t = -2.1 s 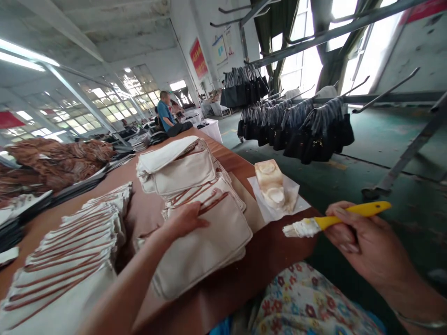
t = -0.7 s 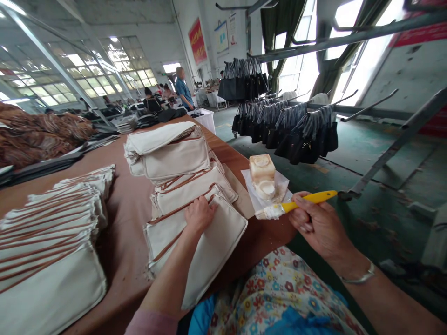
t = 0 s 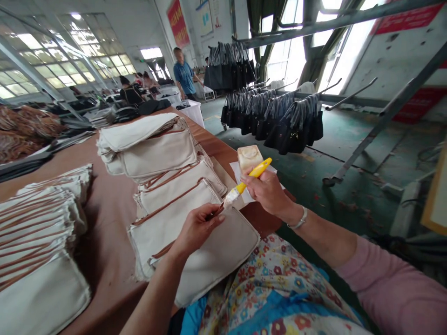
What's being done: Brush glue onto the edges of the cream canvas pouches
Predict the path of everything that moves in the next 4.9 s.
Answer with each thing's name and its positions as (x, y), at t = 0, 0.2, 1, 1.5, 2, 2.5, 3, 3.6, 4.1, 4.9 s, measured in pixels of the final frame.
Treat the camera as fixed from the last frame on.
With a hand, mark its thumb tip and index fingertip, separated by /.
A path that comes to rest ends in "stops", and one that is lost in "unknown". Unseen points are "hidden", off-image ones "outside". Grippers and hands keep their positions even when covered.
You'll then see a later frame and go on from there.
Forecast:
yellow-handled glue brush: (246, 183) (256, 182) (257, 180) (294, 166) (326, 164) (280, 183) (277, 168) (269, 187) (240, 195) (240, 199)
cream canvas zipper pouch: (213, 253) (214, 254) (220, 255) (220, 250) (169, 264) (53, 284) stops
cream canvas zipper pouch: (170, 223) (170, 223) (170, 223) (170, 223) (170, 223) (186, 250) (185, 251) (182, 253) (196, 255) (189, 262)
left hand: (225, 218)/(226, 213) (228, 220)/(229, 218) (235, 230)/(231, 232) (220, 215)/(218, 219) (131, 213)/(142, 221) (200, 212)/(199, 212) (204, 214)/(201, 219) (199, 215)/(195, 217) (206, 223)/(210, 220) (215, 244)/(215, 242)
right hand: (245, 175)/(248, 182) (249, 176)/(251, 181) (250, 180)/(254, 178) (293, 156)/(297, 163) (335, 153)/(336, 160) (282, 177)/(283, 182) (272, 167)/(272, 169) (266, 189)/(264, 189) (236, 191)/(238, 193) (237, 191)/(241, 192)

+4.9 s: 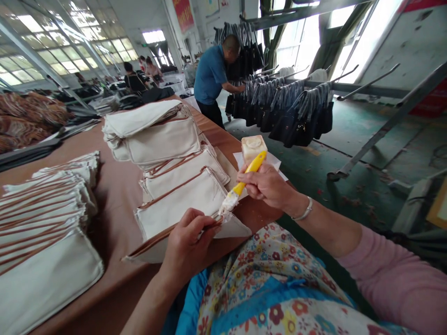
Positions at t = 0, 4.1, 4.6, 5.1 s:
yellow-handled glue brush: (242, 184) (289, 188) (291, 196) (285, 197)
cream canvas zipper pouch: hidden (185, 211) (177, 221) (173, 219)
left hand: (217, 227)/(217, 225) (190, 181)/(190, 183) (183, 192)/(184, 190) (183, 182)/(184, 185)
right hand: (240, 177)/(244, 178) (293, 181)/(295, 187) (294, 188)/(296, 197) (287, 188)/(288, 195)

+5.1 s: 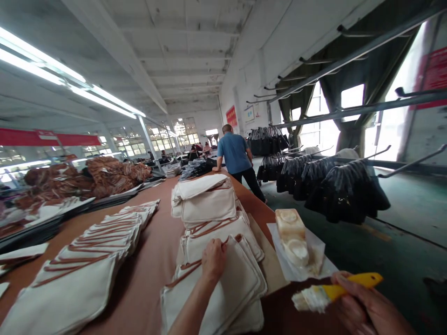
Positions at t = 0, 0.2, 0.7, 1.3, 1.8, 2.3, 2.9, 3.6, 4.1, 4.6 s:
yellow-handled glue brush: (337, 290) (318, 269) (274, 247) (286, 238) (283, 259) (361, 223) (308, 248) (272, 244) (291, 238) (295, 270)
cream canvas zipper pouch: (210, 287) (215, 288) (231, 304) (238, 311) (243, 325) (267, 249) (158, 273) stops
cream canvas zipper pouch: hidden hidden (216, 267) (216, 267) (216, 267) (216, 267) (225, 331) (236, 333) (242, 331) outside
left hand: (223, 245)/(222, 248) (227, 246)/(225, 249) (246, 271)/(248, 272) (256, 287)/(258, 289) (256, 296)/(257, 300) (228, 230)/(226, 231) (224, 267)/(221, 277) (254, 279)/(254, 281) (260, 290)/(261, 289) (267, 318)/(270, 317)
right hand: (337, 277)/(342, 289) (319, 262)/(323, 267) (270, 238)/(274, 243) (280, 232)/(282, 237) (279, 247)/(283, 251) (371, 217)/(375, 223) (311, 240)/(313, 246) (271, 235)/(274, 240) (287, 231)/(289, 236) (291, 261)/(295, 269)

